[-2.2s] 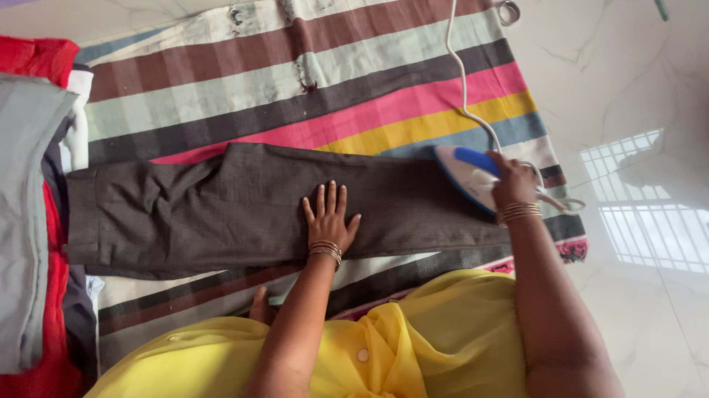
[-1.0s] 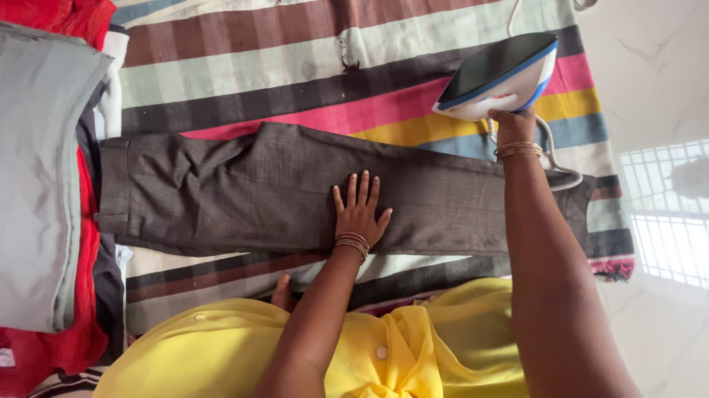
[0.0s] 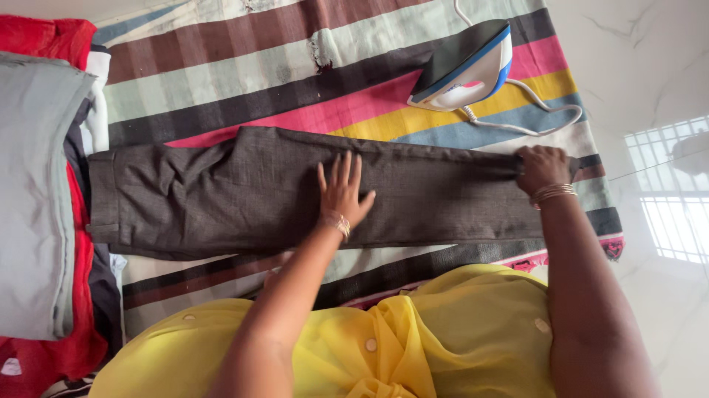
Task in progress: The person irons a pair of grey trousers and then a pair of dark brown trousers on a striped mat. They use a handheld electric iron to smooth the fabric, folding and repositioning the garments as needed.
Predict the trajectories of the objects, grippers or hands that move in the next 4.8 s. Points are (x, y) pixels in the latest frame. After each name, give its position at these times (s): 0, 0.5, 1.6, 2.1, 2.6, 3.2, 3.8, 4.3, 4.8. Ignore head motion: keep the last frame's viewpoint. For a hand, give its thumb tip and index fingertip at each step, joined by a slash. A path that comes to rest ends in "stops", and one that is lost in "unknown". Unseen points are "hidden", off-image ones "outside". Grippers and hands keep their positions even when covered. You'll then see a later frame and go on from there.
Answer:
blue and white electric iron: (468, 72) (468, 72) (468, 72) (468, 72) (468, 72) (468, 72) (468, 72) (466, 48) (588, 86)
dark brown trousers: (321, 193) (324, 193) (349, 122) (363, 188) (362, 188) (345, 192) (350, 182) (328, 185) (328, 185)
left hand: (373, 194)/(358, 156) (239, 175)/(225, 133) (80, 149)/(86, 133) (256, 233)/(253, 199) (293, 240)/(293, 233) (359, 186)/(339, 159) (241, 159)/(197, 161) (358, 187)/(334, 161) (360, 190)/(336, 163)
right hand: (518, 172)/(516, 154) (554, 191)/(563, 175) (657, 164)/(661, 156) (572, 213)/(569, 200) (589, 219)/(591, 209) (461, 195)/(477, 164) (554, 164)/(589, 142) (469, 80)/(486, 55) (628, 104)/(622, 92)

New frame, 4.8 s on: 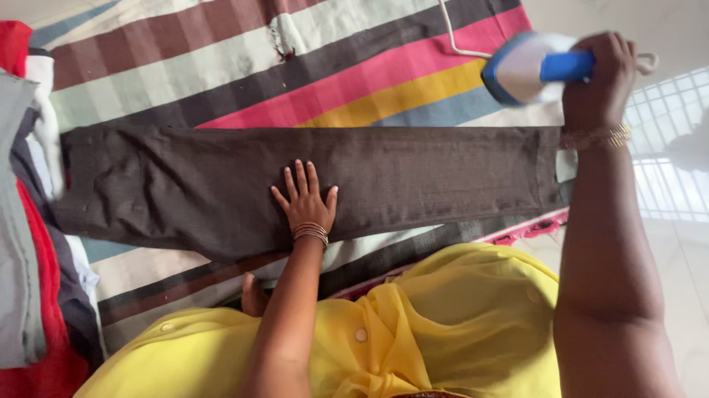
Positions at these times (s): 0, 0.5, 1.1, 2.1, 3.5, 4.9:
blue and white electric iron: (543, 69) (474, 184) (487, 181) (493, 154) (414, 186) (240, 233)
left hand: (334, 188)/(307, 164) (332, 187)/(306, 162) (333, 187)/(307, 162) (333, 187)/(307, 162) (332, 187)/(306, 162) (145, 224)/(119, 207)
right hand: (586, 81)/(579, 70) (479, 177)/(468, 166) (509, 167)/(498, 159) (514, 147)/(504, 136) (441, 172)/(433, 164) (289, 202)/(278, 179)

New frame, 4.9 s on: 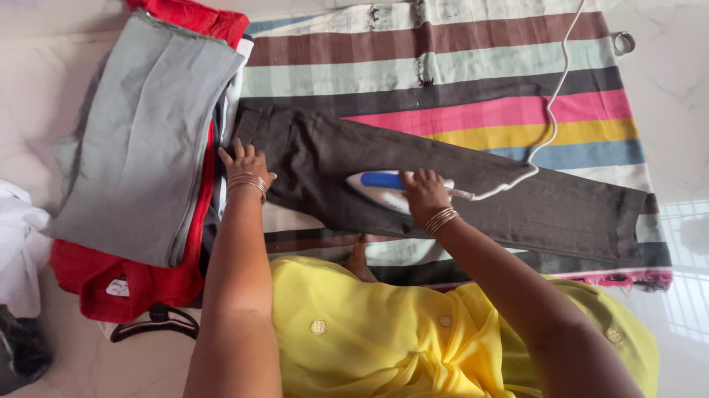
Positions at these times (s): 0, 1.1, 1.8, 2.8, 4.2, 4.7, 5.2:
blue and white electric iron: (395, 190) (326, 155) (309, 157) (426, 196) (530, 226) (622, 213) (611, 226)
left hand: (277, 176)/(262, 156) (247, 158)/(226, 143) (240, 154)/(245, 143) (239, 164)/(245, 154) (307, 149)/(301, 131) (434, 192)/(424, 163) (433, 191)/(420, 162)
right hand: (405, 191)/(404, 169) (335, 155)/(314, 131) (317, 154)/(297, 131) (447, 199)/(428, 175) (550, 233)/(541, 208) (636, 229)/(643, 194) (642, 233)/(629, 205)

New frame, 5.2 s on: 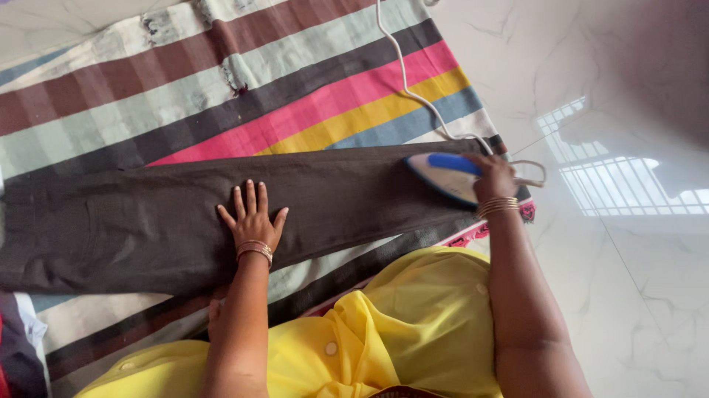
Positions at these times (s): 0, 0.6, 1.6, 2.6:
blue and white electric iron: (456, 179) (397, 185) (425, 175) (411, 187)
right hand: (481, 178)/(463, 155) (422, 183)/(401, 168) (450, 174)/(433, 153) (436, 187)/(419, 167)

